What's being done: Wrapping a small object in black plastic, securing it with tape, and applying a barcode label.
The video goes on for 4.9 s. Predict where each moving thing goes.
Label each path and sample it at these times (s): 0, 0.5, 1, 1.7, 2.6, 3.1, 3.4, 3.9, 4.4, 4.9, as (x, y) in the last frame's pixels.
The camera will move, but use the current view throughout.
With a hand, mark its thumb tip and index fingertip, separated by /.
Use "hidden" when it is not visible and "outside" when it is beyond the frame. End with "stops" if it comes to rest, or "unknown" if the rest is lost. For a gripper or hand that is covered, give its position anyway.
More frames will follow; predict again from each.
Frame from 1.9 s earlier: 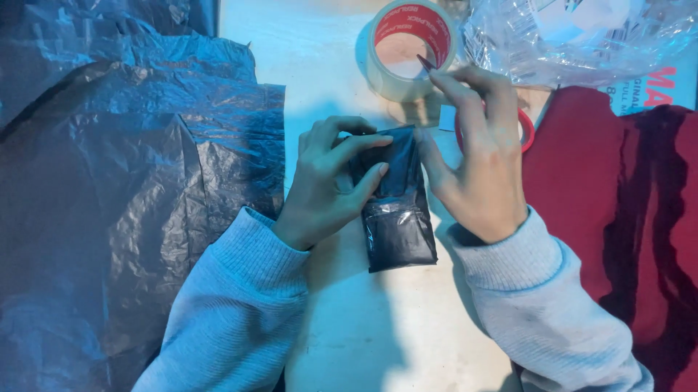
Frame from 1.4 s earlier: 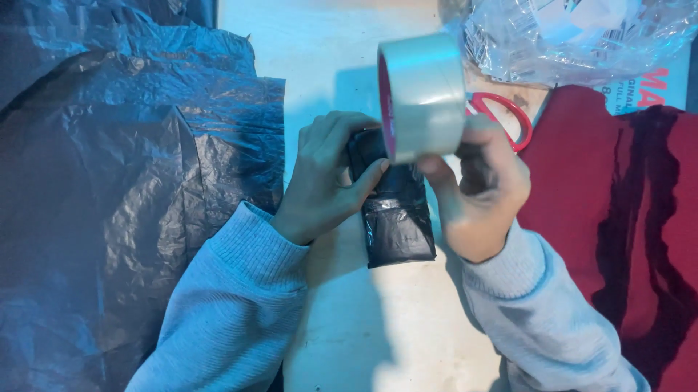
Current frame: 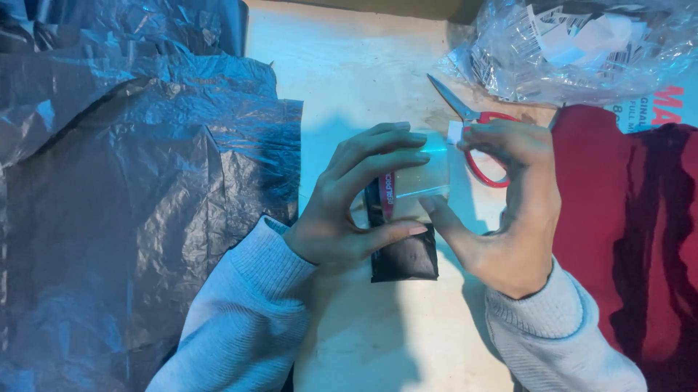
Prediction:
roll of clear tape with red core: (414, 180) (417, 182) (415, 193) (420, 195) (418, 192) (416, 193) (416, 195) (416, 197) (420, 202) (420, 204)
red-handled scissors: (482, 128) (482, 128) (482, 128) (482, 128) (480, 130) (479, 132) (521, 123) (543, 181) (510, 198) (513, 199)
left hand: (423, 225)/(418, 158) (426, 226)/(425, 167) (425, 229)/(423, 171) (431, 233)/(427, 171) (427, 233)/(429, 154) (425, 234)/(427, 148) (423, 232)/(426, 149) (425, 238)/(427, 154) (432, 242)/(440, 167) (427, 246)/(437, 172)
right hand: (428, 190)/(477, 138) (448, 188)/(435, 190) (461, 163)/(441, 178) (467, 145)/(458, 157) (499, 150)/(513, 132) (482, 156)/(481, 117) (518, 163)/(518, 97) (527, 253)/(527, 146) (498, 264)/(485, 170) (503, 235)/(490, 177)

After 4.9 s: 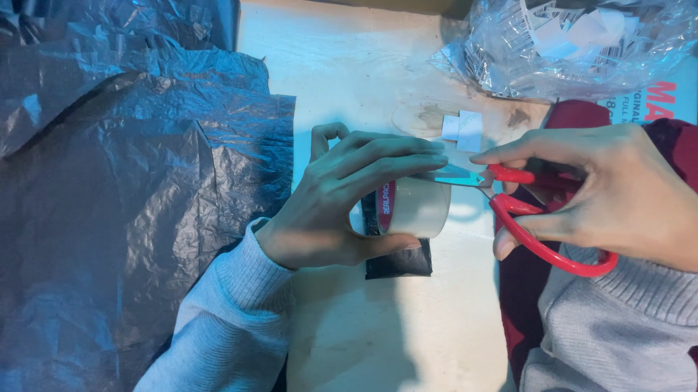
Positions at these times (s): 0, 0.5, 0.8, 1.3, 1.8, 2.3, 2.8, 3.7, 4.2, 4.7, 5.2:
roll of clear tape with red core: (414, 198) (416, 198) (417, 199) (413, 192) (414, 184) (415, 188) (418, 190) (414, 198) (413, 190) (419, 183) (432, 166)
red-handled scissors: (508, 194) (511, 197) (515, 197) (524, 172) (458, 132) stops
left hand: (422, 241)/(431, 166) (423, 241)/(435, 167) (426, 241)/(438, 166) (420, 242)/(408, 120) (419, 239)/(372, 93) (420, 240)/(377, 97) (422, 244)/(383, 101) (413, 253)/(382, 120) (402, 256)/(374, 114) (383, 161)/(339, 85) (379, 166)/(352, 89)
right hand: (498, 230)/(485, 172) (506, 250)/(498, 170) (508, 246)/(499, 175) (504, 203)/(506, 147) (446, 152)/(481, 129) (413, 192)/(418, 147) (415, 169)/(431, 161) (429, 145)/(421, 144) (417, 195)/(435, 117) (433, 177)/(442, 111) (453, 140)/(465, 90)

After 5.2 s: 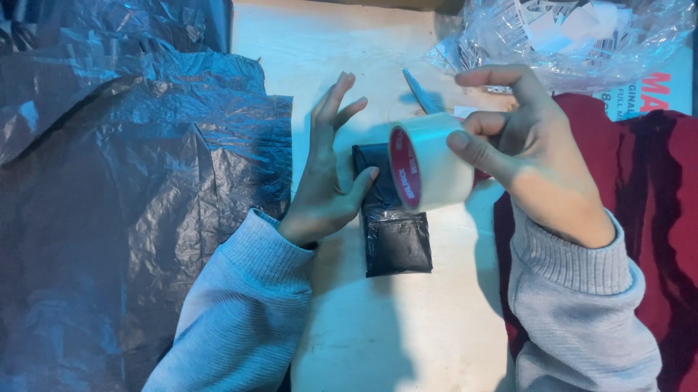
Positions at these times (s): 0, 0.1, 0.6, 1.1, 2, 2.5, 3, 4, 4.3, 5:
roll of clear tape with red core: (431, 162) (438, 133) (400, 45) stops
small black plastic-wrapped package: (394, 210) (394, 210) (394, 210) (394, 210) (394, 210) (391, 189) (399, 158) stops
left hand: (378, 163)/(350, 87) (380, 162)/(348, 88) (380, 158)/(356, 96) (364, 159)/(390, 124) (378, 168)/(337, 84) (365, 154)/(318, 81) (397, 186)/(400, 147) (399, 196)/(389, 142) (399, 200)/(389, 142) (387, 173)/(390, 146)
right hand: (452, 136)/(462, 86) (453, 125)/(482, 67) (396, 80)/(388, 40) (400, 87)/(399, 125) (412, 156)/(440, 112) (399, 149)/(454, 96) (411, 130)/(484, 85) (418, 158)/(424, 166) (411, 164)/(415, 172) (412, 160)/(413, 162)

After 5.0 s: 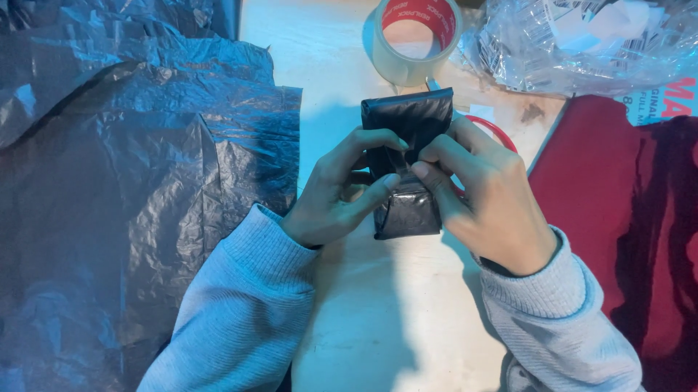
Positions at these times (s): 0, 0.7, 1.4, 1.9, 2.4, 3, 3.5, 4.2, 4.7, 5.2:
small black plastic-wrapped package: (407, 164) (405, 165) (403, 163) (405, 165) (401, 162) (398, 161) (397, 162) (397, 158) (379, 197) (393, 224)
left hand: (397, 177)/(401, 148) (394, 172)/(400, 146) (397, 175)/(397, 145) (394, 177)/(398, 148) (395, 173)/(391, 143) (391, 171)/(391, 137) (393, 169)/(389, 131) (379, 158)/(386, 125) (361, 140)/(349, 111) (388, 154)/(388, 151)
right hand: (424, 163)/(425, 166) (421, 175)/(430, 173) (431, 177)/(442, 148) (426, 179)/(454, 143) (420, 165)/(449, 116) (409, 175)/(431, 97) (408, 174)/(433, 97) (422, 153)/(435, 89) (398, 200)/(415, 118) (439, 83)/(418, 31)

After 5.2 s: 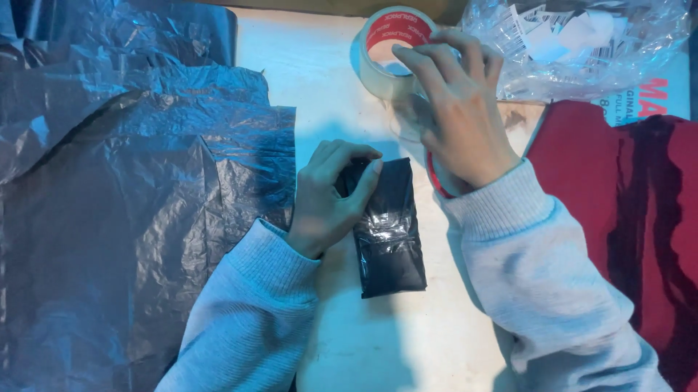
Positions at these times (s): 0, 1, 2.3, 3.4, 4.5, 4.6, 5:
roll of clear tape with red core: (398, 51) (389, 125) (401, 130) stops
red-handled scissors: (449, 152) (449, 152) (449, 152) (449, 144) (484, 106) (478, 104) (486, 103)
left hand: (378, 162)/(378, 160) (384, 109)/(383, 116) (417, 133)/(414, 92) (414, 119)/(418, 88) (415, 126)/(414, 82) stops
right hand: (423, 95)/(399, 50) (396, 146)/(411, 129) (419, 69)/(434, 71) (448, 153)/(474, 121) (479, 164)/(479, 79) (478, 162)/(474, 75) (487, 152)/(498, 98)

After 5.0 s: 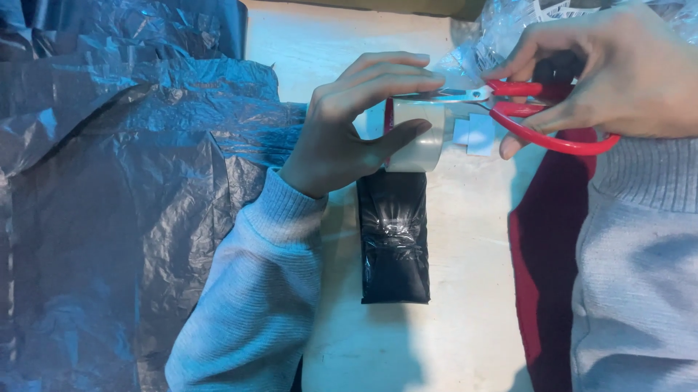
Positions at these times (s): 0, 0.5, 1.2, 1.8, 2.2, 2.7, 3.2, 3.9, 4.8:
roll of clear tape with red core: (414, 132) (416, 126) (413, 125) (388, 81) (387, 88) stops
red-handled scissors: (507, 105) (517, 78) (462, 115) stops
short strip of clear tape: hidden hidden hidden (457, 107) (417, 190) (395, 232) (396, 239) stops
left hand: (429, 128)/(434, 84) (434, 122)/(396, 12) (428, 126)/(378, 1) (424, 129)/(470, 107) (412, 189)/(437, 195) (377, 196)/(349, 176) (390, 227)/(359, 184) (389, 237)/(359, 184) (406, 233)/(358, 149)
right hand: (506, 155)/(519, 99) (505, 94)/(528, 61) (450, 100)/(449, 110) (409, 114)/(385, 100) (432, 179)/(435, 193) (419, 226)/(432, 241) (413, 236)/(421, 244) (424, 239)/(426, 243) (410, 238)/(442, 191)

